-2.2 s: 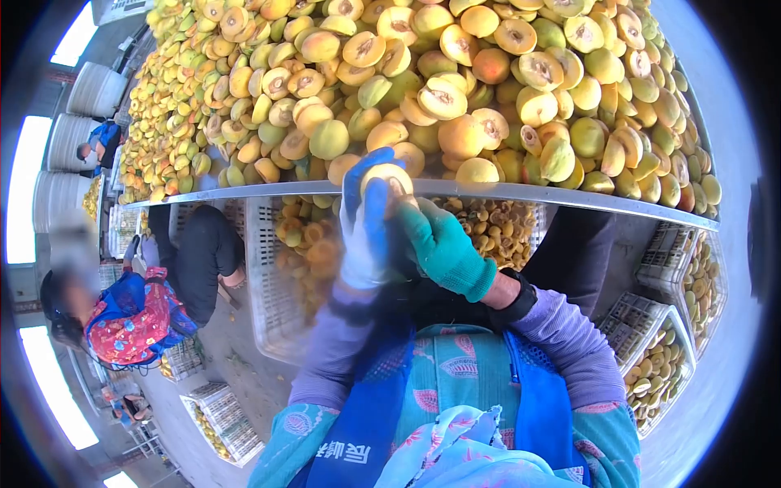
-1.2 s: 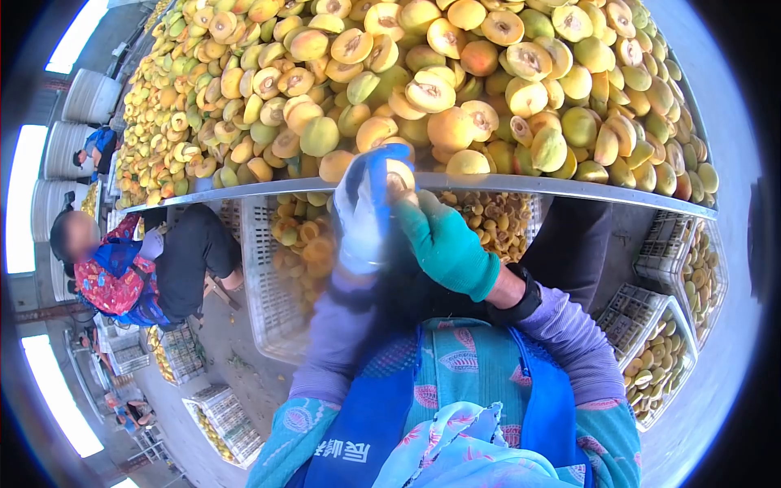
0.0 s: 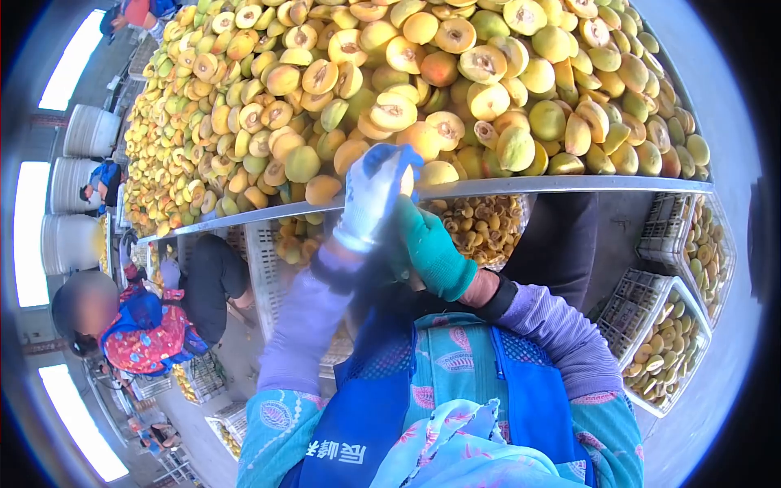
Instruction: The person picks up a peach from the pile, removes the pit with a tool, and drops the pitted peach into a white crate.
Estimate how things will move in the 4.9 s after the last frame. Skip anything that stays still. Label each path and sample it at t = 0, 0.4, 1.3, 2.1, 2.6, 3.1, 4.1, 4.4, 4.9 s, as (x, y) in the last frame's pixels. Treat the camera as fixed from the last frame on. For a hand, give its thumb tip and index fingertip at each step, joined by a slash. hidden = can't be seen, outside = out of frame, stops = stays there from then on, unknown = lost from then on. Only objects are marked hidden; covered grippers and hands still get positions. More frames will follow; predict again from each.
wooden-handled pitting tool: (406, 232) (413, 236) (403, 218) (370, 204) (376, 210) (397, 208) (406, 245) (407, 242) (414, 222)
yellow-green peach half: (301, 163) (301, 163) (280, 159) (349, 190) (360, 200) (371, 201) (392, 188) (409, 179) (421, 163)
left hand: (413, 159)/(416, 164) (384, 156)/(408, 163) (268, 157)/(285, 138) (321, 163)/(359, 154) (334, 162)/(375, 166) (376, 190)/(367, 163) (393, 174)/(395, 162) (415, 160)/(422, 160) (428, 133)/(437, 150)
right hand: (398, 199)/(389, 233) (402, 193)/(400, 226) (386, 194)/(382, 213) (365, 210)/(378, 210) (367, 220)/(382, 216) (392, 216)/(399, 215) (394, 209)/(390, 242) (403, 190)/(388, 225) (411, 173)/(393, 212)

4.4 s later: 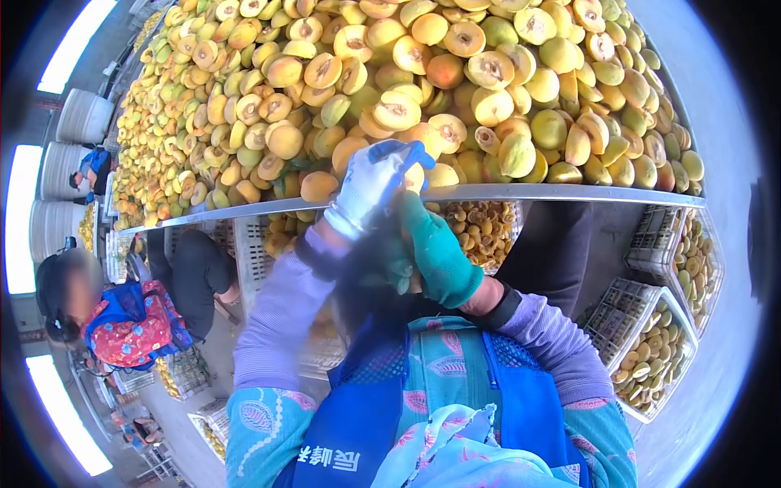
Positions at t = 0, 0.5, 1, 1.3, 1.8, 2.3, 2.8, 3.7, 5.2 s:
wooden-handled pitting tool: (409, 244) (417, 224) (423, 245) (394, 236) (397, 221) (389, 206) (393, 201) (426, 199) (358, 202)
yellow-green peach half: (411, 179) (426, 164) (413, 193) (380, 192) hidden hidden hidden hidden hidden
orange-yellow peach half: (318, 187) (318, 187) (318, 187) (318, 187) (306, 174) (372, 184) (380, 181) (412, 180) hidden
left hand: (419, 161)/(426, 162) (437, 134)/(443, 152) (413, 166)/(435, 176) (337, 168)/(379, 167) (290, 153)/(318, 153) (363, 168)/(380, 160) (373, 170)/(379, 156) (396, 157)/(405, 154) (280, 167)/(304, 145)
right hand: (408, 191)/(390, 225) (417, 174)/(397, 212) (414, 205)/(408, 244) (409, 213)/(400, 255) (395, 217)/(391, 242) (384, 213)/(389, 219) (392, 205)/(386, 210) (414, 186)/(389, 187) (349, 216)/(352, 206)

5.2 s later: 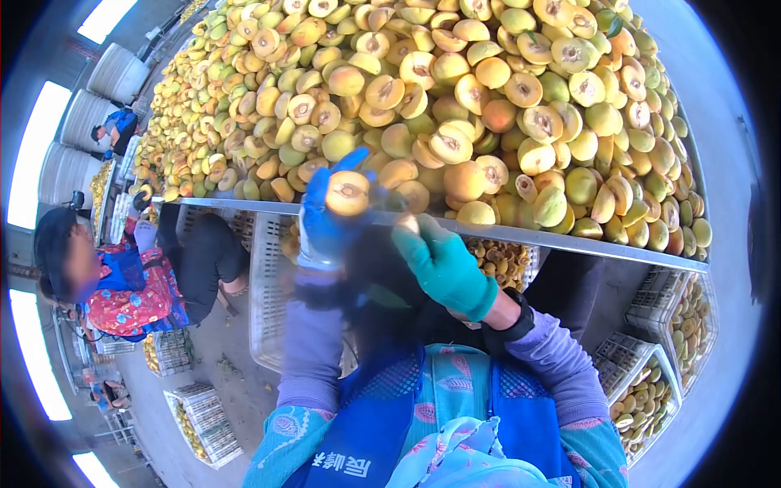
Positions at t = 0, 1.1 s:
yellow peach half: (348, 193) (408, 220)
left hand: (337, 175)/(360, 159) (419, 200)/(434, 198)
right hand: (401, 238)/(401, 228) (413, 242)/(419, 242)

